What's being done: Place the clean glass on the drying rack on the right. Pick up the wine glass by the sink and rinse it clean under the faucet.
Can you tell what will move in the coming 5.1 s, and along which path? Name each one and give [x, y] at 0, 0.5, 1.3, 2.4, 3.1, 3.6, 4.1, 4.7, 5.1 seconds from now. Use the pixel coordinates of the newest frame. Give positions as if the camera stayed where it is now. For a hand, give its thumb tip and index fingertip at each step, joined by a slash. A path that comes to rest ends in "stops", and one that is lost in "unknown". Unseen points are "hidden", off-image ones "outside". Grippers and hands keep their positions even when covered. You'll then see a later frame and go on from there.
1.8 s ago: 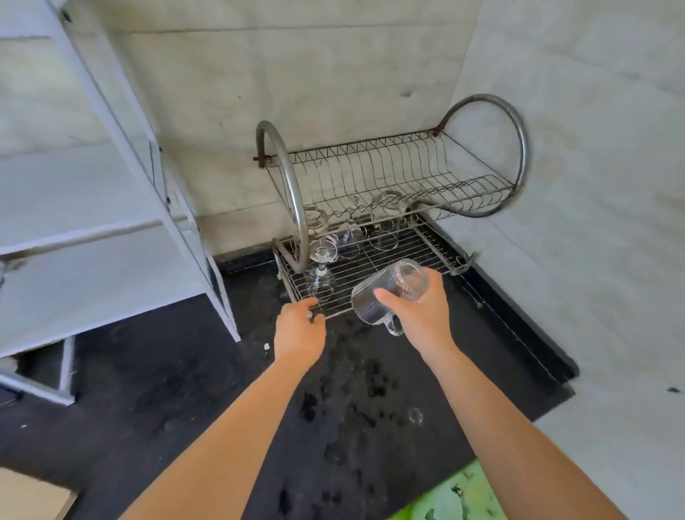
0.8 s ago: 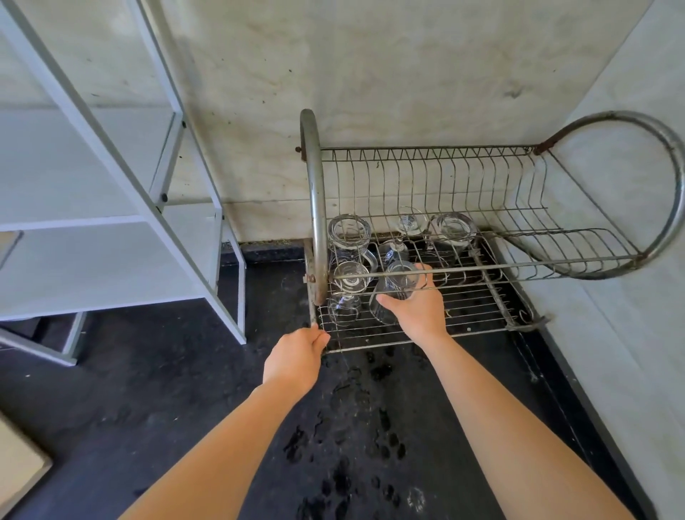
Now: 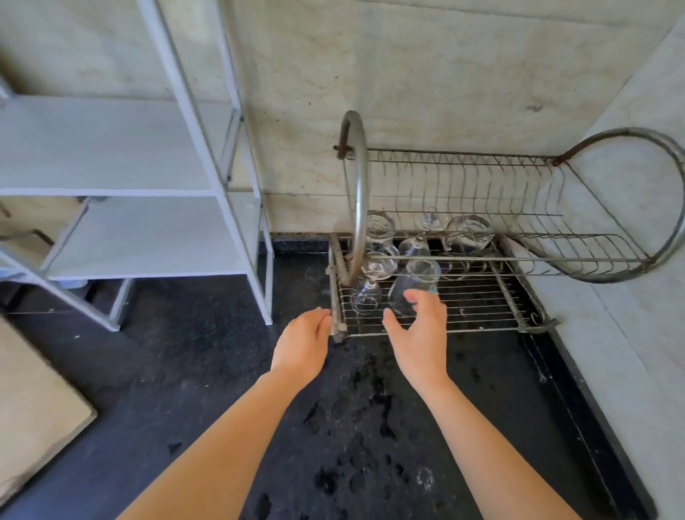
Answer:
left hand: [327, 314]/[328, 308] outside/[29, 490] unknown
right hand: [385, 309]/[402, 292] [97, 465]/[111, 437] unknown

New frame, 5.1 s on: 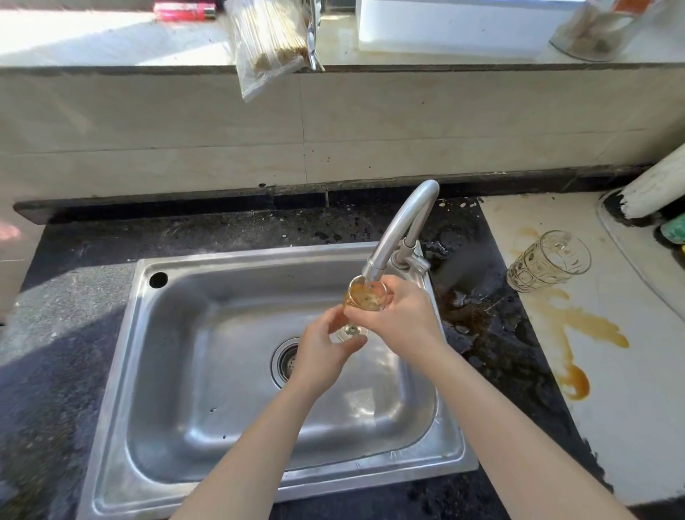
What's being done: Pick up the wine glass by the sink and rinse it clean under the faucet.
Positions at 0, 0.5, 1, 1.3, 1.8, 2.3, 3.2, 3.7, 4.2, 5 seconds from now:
small stemmed wine glass: [363, 303] [359, 306] [354, 313] [348, 320] [346, 322] [349, 314] [338, 309] [347, 306] [356, 301] [397, 318]
left hand: [366, 337]/[363, 313] [362, 334]/[367, 339] [358, 342]/[363, 351] [355, 346]/[359, 355] [350, 349]/[355, 360] [345, 326]/[351, 344] [337, 316]/[343, 320] [338, 312]/[327, 340] [349, 311]/[350, 327] [381, 266]/[374, 277]
right hand: [344, 312]/[361, 305] [342, 314]/[360, 311] [337, 320]/[356, 312] [333, 322]/[355, 318] [335, 303]/[373, 312] [343, 273]/[351, 288] [332, 272]/[354, 276] [332, 278]/[349, 279] [351, 272]/[353, 283] [383, 305]/[373, 312]

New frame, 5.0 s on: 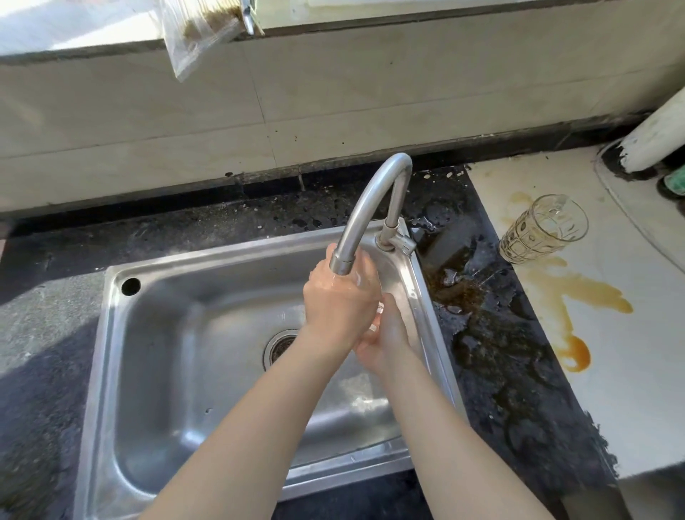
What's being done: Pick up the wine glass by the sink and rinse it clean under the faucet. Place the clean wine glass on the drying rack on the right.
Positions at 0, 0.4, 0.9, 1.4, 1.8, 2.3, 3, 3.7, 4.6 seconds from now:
small stemmed wine glass: [376, 311] [356, 300] [345, 287] [322, 302] [322, 305] [326, 320] [335, 315] [333, 335] [462, 488]
left hand: [358, 254]/[352, 266] [356, 283]/[351, 289] [346, 290]/[331, 314] [325, 321]/[327, 339] [336, 335]/[309, 335] [322, 340]/[316, 342] [344, 344]/[338, 332] [323, 357]/[328, 358] [477, 440]/[466, 449]
right hand: [368, 292]/[357, 301] [371, 280]/[361, 289] [345, 244]/[343, 257] [314, 265]/[324, 268] [310, 265]/[310, 267] [348, 291]/[358, 315] [405, 246]/[404, 244] [392, 277]/[381, 254] [416, 461]/[430, 405]

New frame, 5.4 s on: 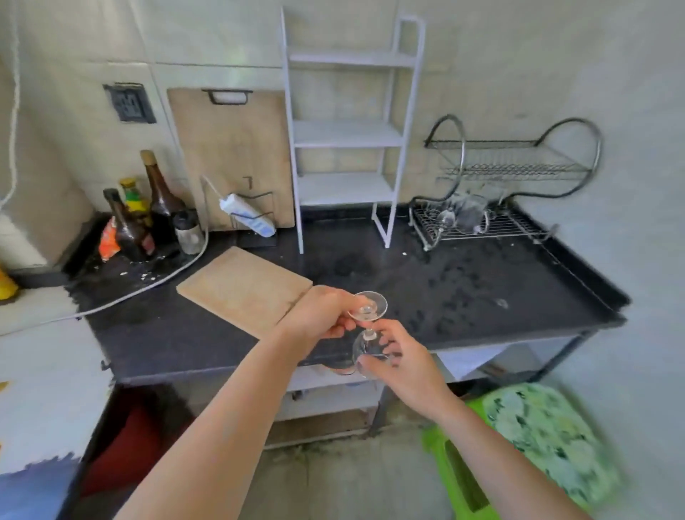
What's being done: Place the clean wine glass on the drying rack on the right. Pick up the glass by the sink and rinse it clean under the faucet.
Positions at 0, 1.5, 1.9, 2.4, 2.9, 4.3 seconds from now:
small stemmed wine glass: [369, 336] [517, 203] [503, 200] [503, 200] [508, 193] hidden
left hand: [362, 303]/[365, 311] [446, 233]/[427, 229] [441, 233]/[426, 226] [443, 232]/[426, 224] [445, 220]/[434, 217] outside
right hand: [358, 362]/[367, 331] [514, 206]/[511, 208] [500, 206]/[496, 210] [499, 205]/[503, 206] [486, 216]/[485, 215] outside

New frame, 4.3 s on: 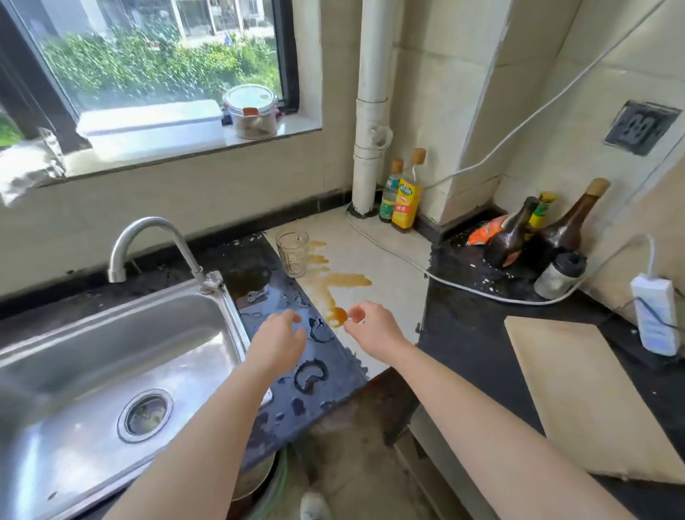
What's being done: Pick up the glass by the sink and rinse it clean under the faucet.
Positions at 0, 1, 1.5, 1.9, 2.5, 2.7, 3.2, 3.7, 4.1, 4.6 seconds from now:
patterned glass mug: [293, 254] [275, 234] [174, 302] [127, 314] [114, 310] [117, 311] [120, 313] [127, 315] [133, 323] [132, 332]
metal faucet handle: [214, 281] [214, 281] [214, 281] [215, 277] [205, 281] [204, 281] [199, 279] stops
left hand: [298, 324]/[298, 315] [270, 267]/[270, 241] [168, 295]/[167, 308] [129, 325]/[141, 342] [121, 329]/[123, 340] [123, 332]/[124, 346] [127, 333]/[125, 348] [134, 340]/[145, 345] [140, 344]/[143, 356] [140, 353]/[150, 369]
right hand: [347, 321]/[349, 316] [297, 244]/[298, 256] [196, 294]/[202, 304] [198, 278]/[210, 269] [208, 277]/[204, 281] [212, 280]/[205, 281] [211, 282]/[205, 280] [167, 311]/[174, 319] [173, 317]/[178, 328] [170, 326]/[173, 337]

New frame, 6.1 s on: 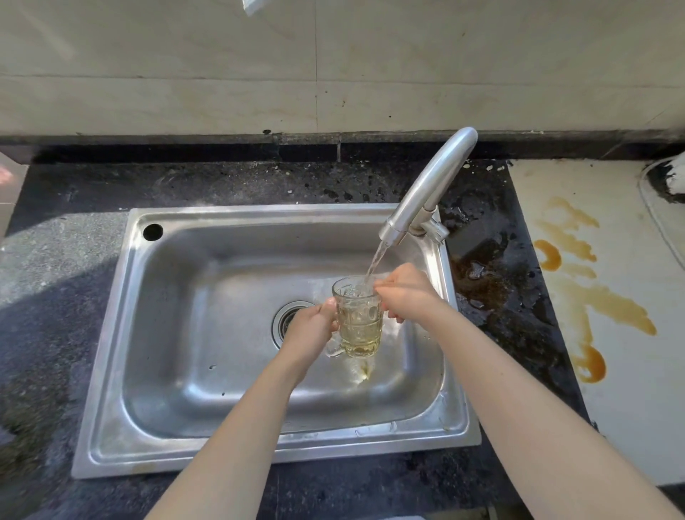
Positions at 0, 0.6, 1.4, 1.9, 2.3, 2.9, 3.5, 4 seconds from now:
patterned glass mug: [359, 316] [356, 291] [353, 266] [349, 270] [347, 280] [340, 276] [368, 275] [369, 277]
left hand: [334, 298]/[351, 315] [320, 271]/[325, 296] [308, 253]/[332, 276] [331, 276]/[343, 274] [340, 298]/[356, 280] [330, 256]/[325, 262] [343, 261]/[332, 249] [347, 244]/[349, 266]
right hand: [378, 285]/[380, 301] [375, 253]/[367, 259] [368, 257]/[348, 273] [382, 247]/[373, 259] [375, 242]/[370, 255] [357, 237]/[347, 260] [385, 239]/[393, 234] [366, 250]/[390, 235]

